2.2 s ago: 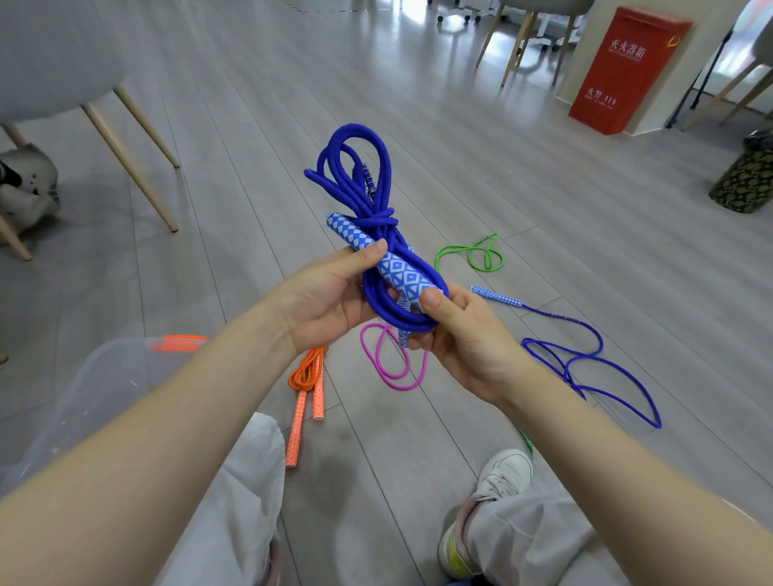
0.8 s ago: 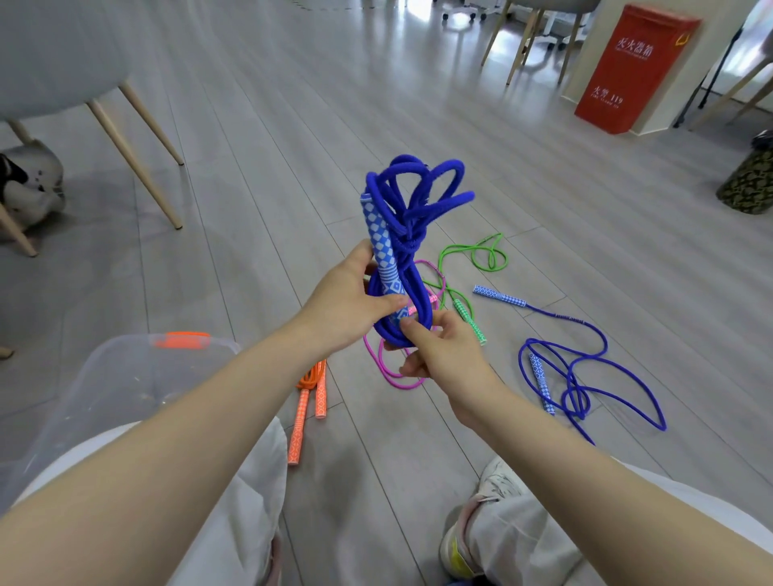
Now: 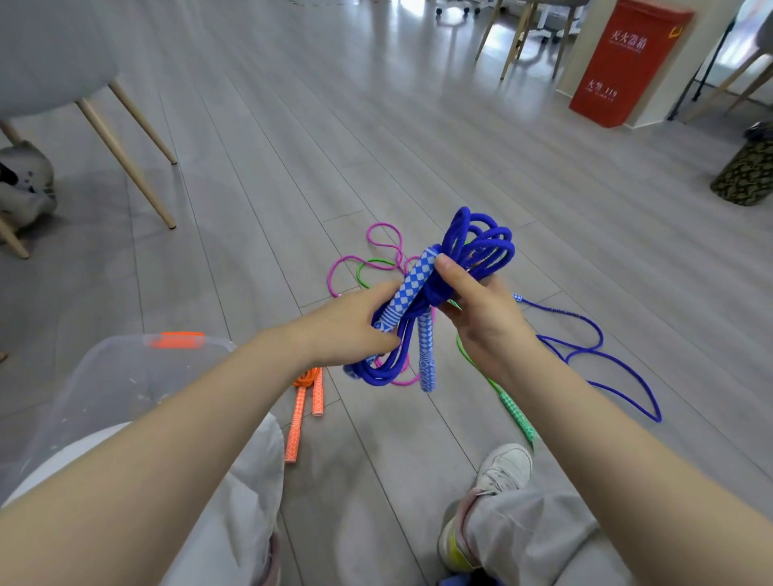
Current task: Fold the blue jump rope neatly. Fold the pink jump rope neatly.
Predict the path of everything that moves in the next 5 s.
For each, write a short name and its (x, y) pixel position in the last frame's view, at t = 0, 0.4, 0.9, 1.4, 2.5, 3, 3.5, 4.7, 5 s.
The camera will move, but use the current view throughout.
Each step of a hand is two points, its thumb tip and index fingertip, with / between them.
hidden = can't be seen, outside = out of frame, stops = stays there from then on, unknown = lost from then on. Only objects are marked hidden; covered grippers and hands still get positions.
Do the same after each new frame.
blue jump rope with patterned handles: (430, 291) (465, 286) (496, 283) (557, 279) (520, 262) (428, 266) (342, 316) (315, 369) (315, 369)
pink jump rope: (380, 268) (380, 268) (380, 268) (380, 268) (380, 268) (380, 268) (380, 268) (380, 268) (378, 244)
left hand: (395, 337)/(415, 308) (428, 305)/(414, 297) (441, 330)/(429, 306) (430, 333)/(417, 335) (384, 336)/(392, 300) (441, 306)/(424, 288) (343, 344)/(335, 337) (345, 321)/(342, 303) (357, 309)/(354, 293)
right hand: (436, 262)/(430, 257) (473, 246)/(477, 247) (515, 237)/(515, 230) (610, 213)/(610, 232) (598, 200)/(587, 226) (449, 198)/(453, 226) (389, 290)/(406, 292) (395, 324)/(398, 316) (387, 314)/(386, 297)

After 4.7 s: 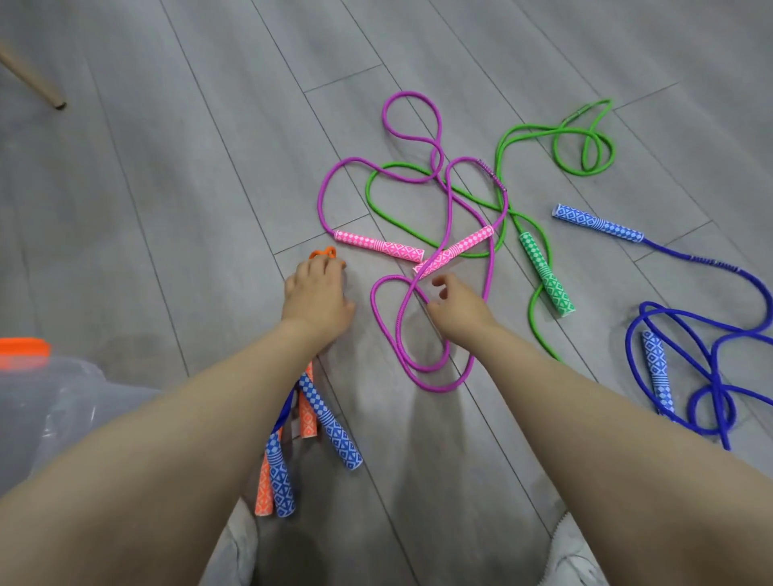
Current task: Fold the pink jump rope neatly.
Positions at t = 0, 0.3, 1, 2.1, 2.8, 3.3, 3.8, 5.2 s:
left hand: (344, 296)/(338, 261) (366, 267)/(360, 234) (345, 219)/(347, 221) unknown
right hand: (432, 301)/(436, 281) (416, 276)/(415, 241) (389, 304)/(396, 297) (751, 528)/outside unknown

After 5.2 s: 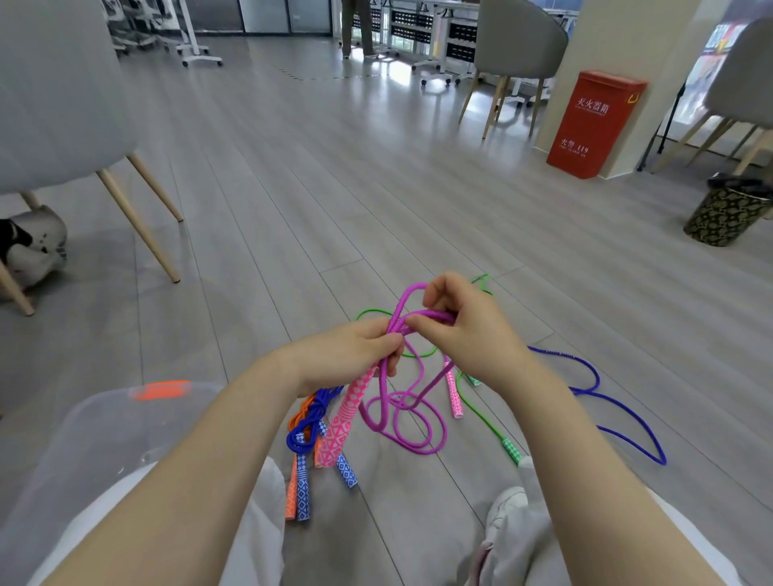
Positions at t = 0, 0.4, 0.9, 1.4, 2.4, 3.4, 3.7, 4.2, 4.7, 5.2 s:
pink jump rope: (391, 344) (328, 292) (366, 309) (375, 310) (375, 316) (331, 284) (334, 300) (382, 318) (324, 287) (339, 296)
left hand: (405, 329)/(405, 353) (331, 268)/(339, 279) (368, 297)/(385, 301) (377, 290)/(388, 307) (376, 301)/(392, 306) (326, 272)/(325, 279) (337, 289)/(349, 283) (405, 303)/(409, 300) (321, 255)/(335, 270) (349, 274)/(357, 282)
right hand: (405, 317)/(426, 310) (472, 297)/(478, 312) (395, 309)/(387, 318) (379, 326)/(394, 304) (421, 302)/(409, 307) (454, 307)/(466, 310) (462, 296)/(457, 290) (395, 319)/(390, 314) (421, 324)/(424, 331) (464, 286)/(456, 290)

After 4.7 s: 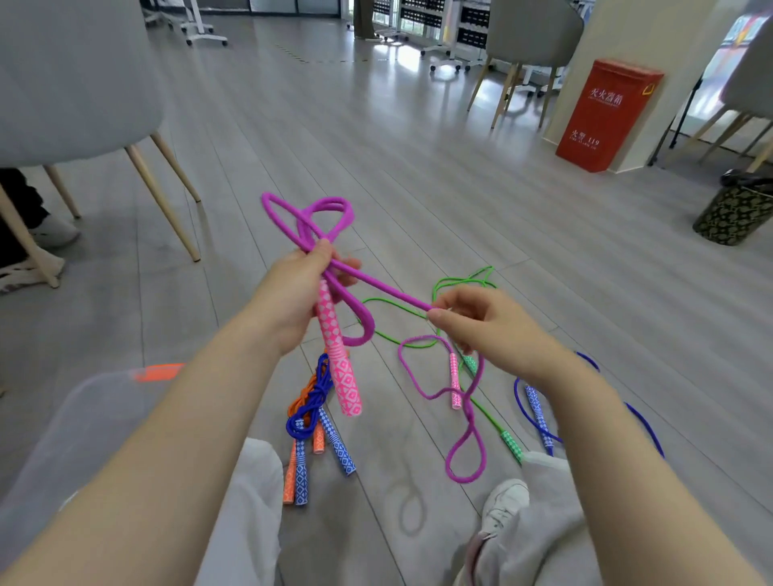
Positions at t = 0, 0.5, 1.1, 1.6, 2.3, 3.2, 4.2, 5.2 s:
pink jump rope: (329, 272) (344, 282) (400, 319) (288, 252) (344, 282) (372, 295) (270, 253) (388, 315)
left hand: (327, 240)/(340, 255) (354, 259)/(362, 268) (412, 305)/(423, 312) (290, 238)/(297, 226) (349, 268)/(358, 269) (384, 279)/(392, 283) (267, 233)/(271, 229) (402, 305)/(415, 311)
right hand: (427, 313)/(430, 320) (473, 276)/(465, 279) (414, 306)/(430, 297) (472, 318)/(479, 334) (494, 229)/(451, 294) (416, 336)/(417, 333) (528, 314)/(538, 362) (417, 322)/(411, 335)

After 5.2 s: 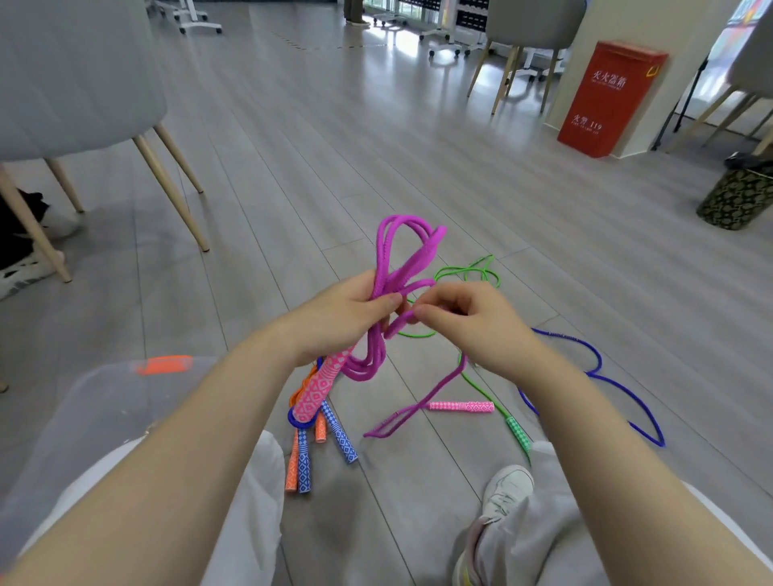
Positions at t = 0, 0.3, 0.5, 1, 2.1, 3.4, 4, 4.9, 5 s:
pink jump rope: (384, 302) (393, 312) (390, 312) (383, 305) (394, 292) (397, 317) (407, 335) (381, 294) (384, 295)
left hand: (399, 292)/(412, 298) (412, 303)/(429, 307) (411, 301)/(426, 306) (406, 289)/(412, 301) (404, 269)/(419, 281) (415, 296)/(427, 318) (432, 332)/(448, 340) (395, 267)/(403, 283) (396, 267)/(406, 287)
right hand: (413, 308)/(408, 321) (418, 298)/(423, 309) (420, 302)/(424, 293) (406, 314)/(412, 339) (405, 304)/(401, 308) (410, 312)/(437, 307) (432, 303)/(460, 304) (438, 282)/(436, 280) (426, 289)/(422, 283)

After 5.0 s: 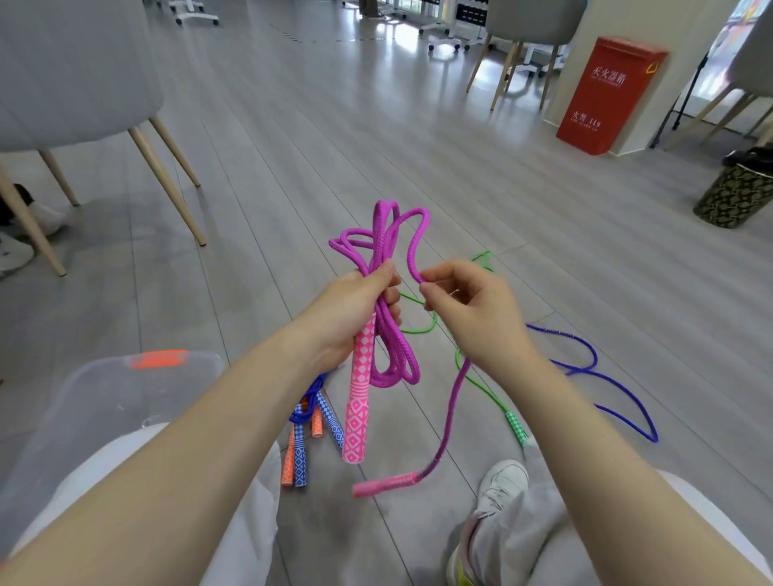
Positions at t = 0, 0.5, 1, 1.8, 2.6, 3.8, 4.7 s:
pink jump rope: (380, 290) (389, 295) (362, 265) (242, 231) (390, 308) (378, 336) (376, 304)
left hand: (393, 262)/(403, 282) (402, 264)/(416, 283) (365, 231)/(383, 245) (234, 192)/(244, 200) (410, 289)/(421, 300) (412, 339)/(404, 347) (363, 311)/(363, 295)
right hand: (423, 284)/(418, 278) (411, 305)/(397, 290) (415, 298)/(426, 327) (499, 324)/(502, 350) (415, 295)/(407, 307) (409, 351)/(436, 370) (373, 278)/(389, 308)

